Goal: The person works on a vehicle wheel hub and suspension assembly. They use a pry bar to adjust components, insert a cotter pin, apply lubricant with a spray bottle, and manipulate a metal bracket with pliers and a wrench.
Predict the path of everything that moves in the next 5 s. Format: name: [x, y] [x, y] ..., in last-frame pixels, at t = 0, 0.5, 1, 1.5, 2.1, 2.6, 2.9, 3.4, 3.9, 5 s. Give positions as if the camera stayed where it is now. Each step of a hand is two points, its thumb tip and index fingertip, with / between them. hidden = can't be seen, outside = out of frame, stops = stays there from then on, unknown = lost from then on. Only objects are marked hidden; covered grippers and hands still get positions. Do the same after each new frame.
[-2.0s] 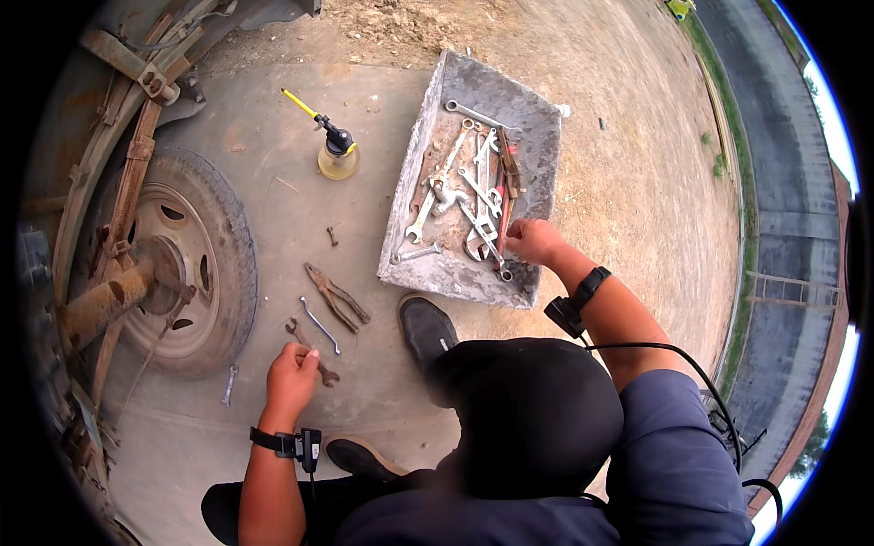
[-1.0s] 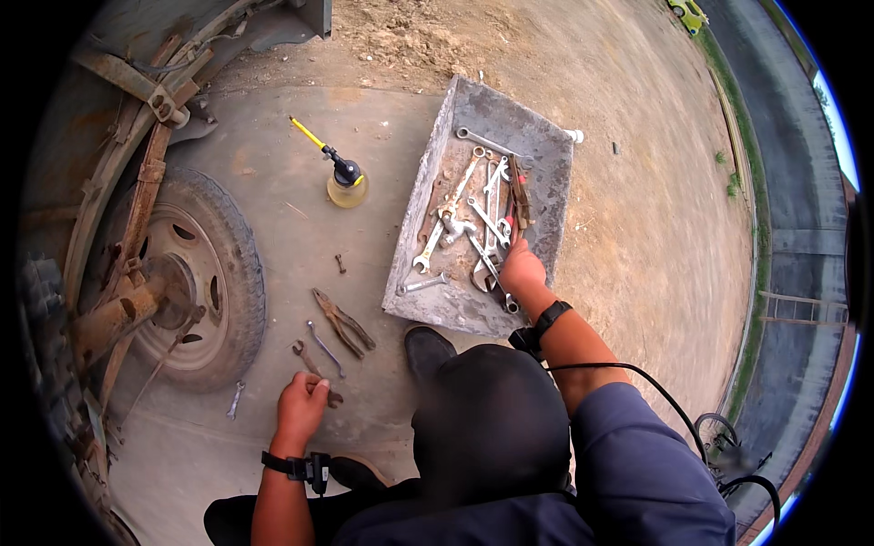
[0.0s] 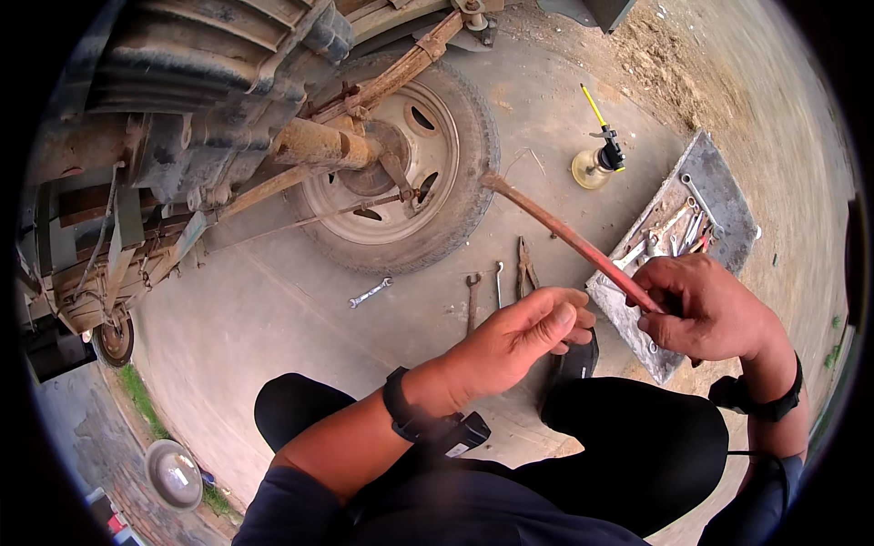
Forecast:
red metal pry bar: [584, 248] [363, 278] [359, 243] [373, 233] [370, 226] [372, 225] [373, 219] [366, 216] [350, 237] [385, 210]
left hand: [565, 307]/[587, 307] [371, 302]/[383, 306] [351, 278]/[353, 258] [362, 262]/[369, 253] [358, 251]/[355, 253] [359, 251]/[353, 254] [355, 242]/[349, 246] [349, 242]/[345, 247] [335, 268]/[333, 273] [366, 256]/[359, 253]
right hand: [656, 322]/[647, 310] [442, 345]/[442, 307] [483, 165]/[488, 139] [493, 203]/[492, 179] [482, 215]/[483, 195] [483, 187]/[478, 171] [491, 215]/[492, 198] [484, 221]/[490, 207] [411, 181]/[433, 175] [417, 182]/[419, 181]

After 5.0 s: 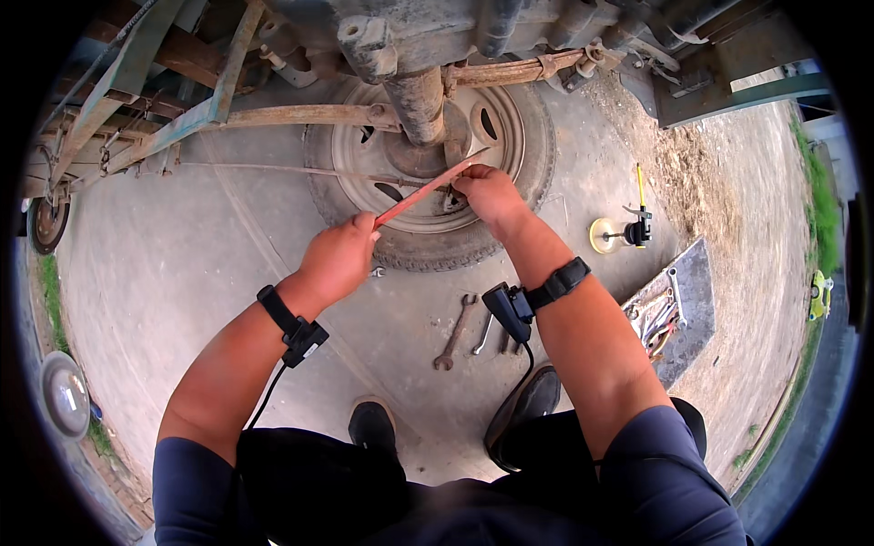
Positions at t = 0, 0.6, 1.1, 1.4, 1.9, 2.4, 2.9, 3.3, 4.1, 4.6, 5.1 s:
red metal pry bar: [415, 197] [376, 210] [398, 215] [394, 210] [385, 206] [365, 214] [396, 205] [403, 214] [397, 203] [384, 217] [378, 222]
rusty metal lever bracket with linkage rod: [455, 164] [458, 163] [456, 163] [456, 161] [456, 164] [456, 163] [458, 162] [459, 163] [459, 158] [466, 198] [438, 265]
left hand: [375, 237]/[367, 230] [341, 248]/[336, 250] [371, 244]/[364, 254] [371, 237]/[357, 246] [351, 228]/[336, 233] [325, 243]/[312, 252] [371, 241]/[358, 255] [382, 246]/[386, 271] [372, 238]/[365, 260] [356, 252]/[347, 265] [351, 253]/[342, 265]
right hand: [453, 182]/[451, 182] [457, 179]/[458, 180] [455, 179]/[458, 181] [458, 179]/[462, 182] [454, 178]/[457, 184] [452, 172]/[455, 179] [458, 172]/[458, 179] [463, 169]/[462, 177] [463, 163]/[460, 169] [460, 207]/[457, 210] [437, 275]/[443, 277]

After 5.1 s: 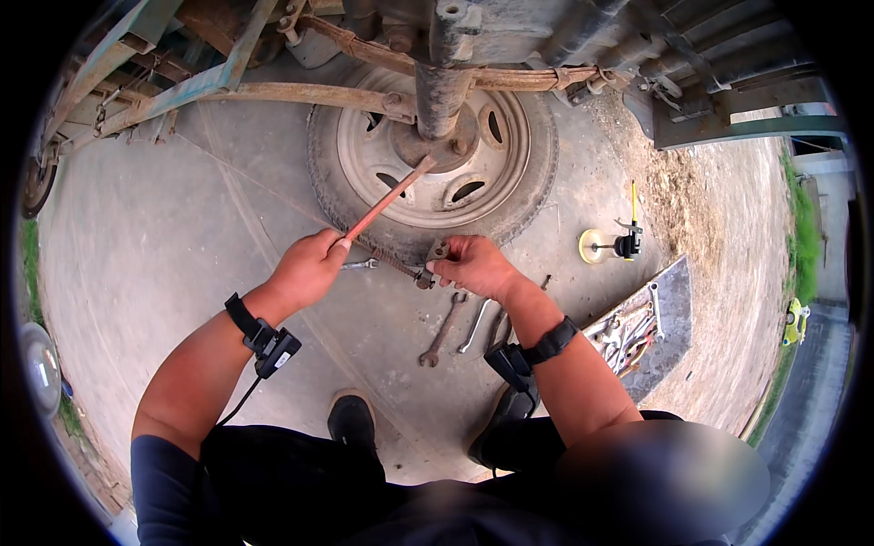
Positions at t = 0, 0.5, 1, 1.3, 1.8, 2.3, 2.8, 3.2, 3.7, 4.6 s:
red metal pry bar: [374, 212] [372, 213] [387, 191] [385, 204] [398, 205] [436, 237] [475, 226] [437, 210] [454, 219] [449, 221]
rusty metal lever bracket with linkage rod: [434, 259] [414, 296] [419, 287] stops
left hand: [345, 241]/[333, 252] [341, 245]/[330, 254] [347, 234]/[348, 223] [337, 248]/[338, 234] [374, 249]/[376, 255] [442, 277]/[450, 278] [465, 268]/[450, 274] [441, 249]/[427, 261] [442, 259]/[427, 267] [461, 252]/[466, 265]
right hand: [429, 270]/[435, 272] [408, 302]/[413, 304] [447, 301]/[453, 296] [531, 274]/[533, 262] [518, 239]/[514, 233] [516, 232]/[511, 228] stops

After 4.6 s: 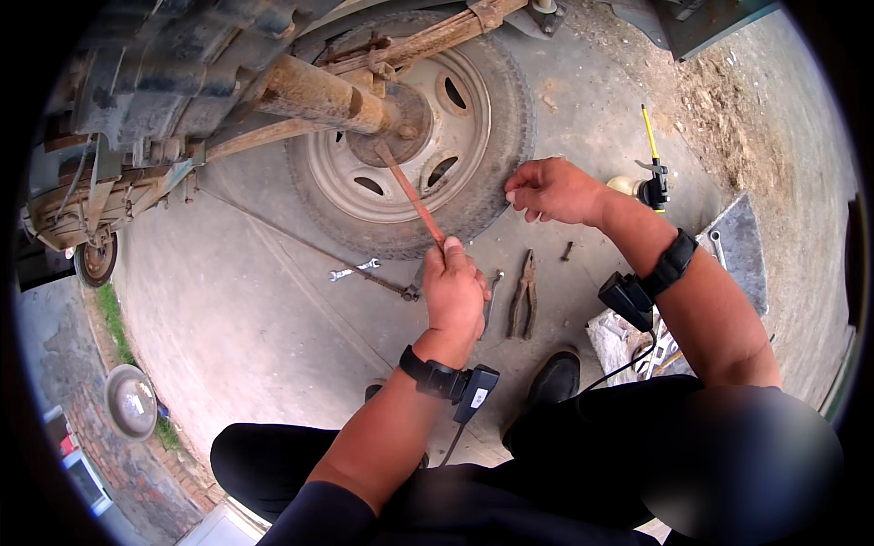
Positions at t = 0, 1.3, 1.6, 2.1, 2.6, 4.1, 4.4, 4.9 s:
red metal pry bar: [422, 210] [419, 220] [407, 219] [400, 226] [436, 213] [414, 186] [419, 197] [394, 221]
left hand: [441, 239]/[453, 252] [458, 245]/[461, 264] [436, 255]/[441, 272] [422, 271]/[426, 281] [433, 280]/[418, 263] [410, 245]/[411, 254] [408, 252]/[409, 258] [398, 273]/[408, 292]
right hand: [511, 199]/[512, 197] [510, 195]/[509, 194] [476, 166]/[458, 139] [443, 161]/[435, 147] [461, 130]/[459, 121] [500, 100]/[491, 103] stops

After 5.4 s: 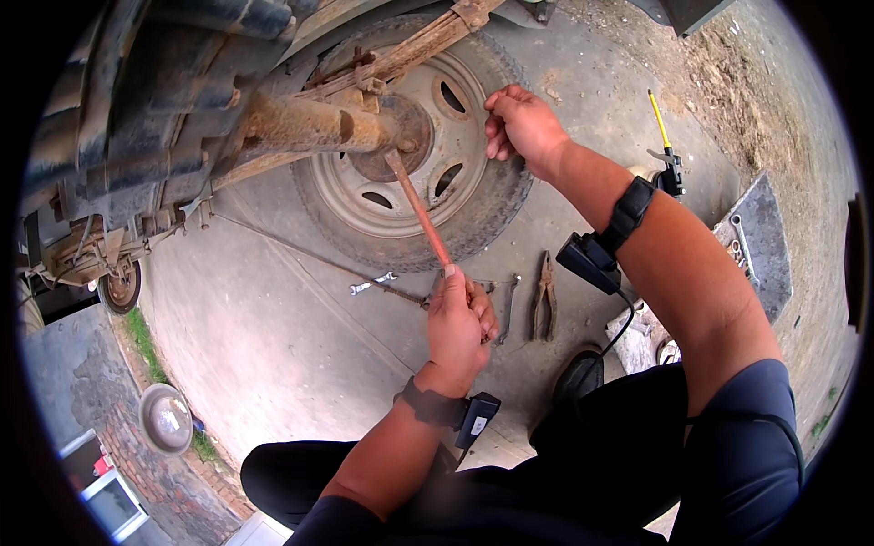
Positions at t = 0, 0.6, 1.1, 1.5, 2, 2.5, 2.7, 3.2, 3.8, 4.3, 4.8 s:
red metal pry bar: [429, 229] [432, 231] [493, 279] [507, 361] stops
left hand: [443, 263]/[463, 290] [440, 263]/[459, 290] [488, 338]/[479, 350] [478, 377]/[467, 370] [470, 373]/[466, 365] [489, 351]/[482, 346] [494, 343]/[486, 339] [498, 343]/[492, 337] [495, 342]/[490, 334] [500, 335]/[496, 327] [500, 256]/[501, 254]

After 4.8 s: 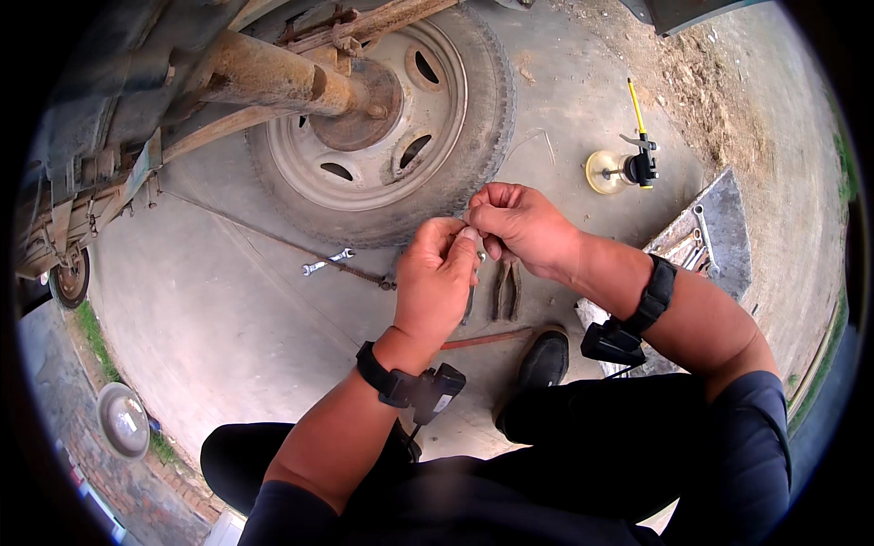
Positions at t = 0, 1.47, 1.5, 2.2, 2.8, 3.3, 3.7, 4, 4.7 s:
small metal cotter pin: [467, 218] [371, 118] [372, 119] [376, 122] [379, 120] [414, 136] [423, 158] [424, 168] [393, 189]
left hand: [469, 231]/[469, 229] [370, 123]/[364, 119] [371, 124]/[365, 120] [370, 127]/[367, 124] [378, 124]/[376, 124] [411, 133]/[411, 136] [418, 159]/[428, 173] [416, 179]/[425, 189] [385, 195]/[392, 197]
right hand: [467, 216]/[469, 214] [479, 170]/[472, 124] [480, 170]/[472, 124] [482, 169]/[472, 122] [482, 169]/[472, 122] [468, 161]/[461, 131] [427, 154]/[415, 159] [423, 142]/[417, 149] [397, 184]/[392, 185]

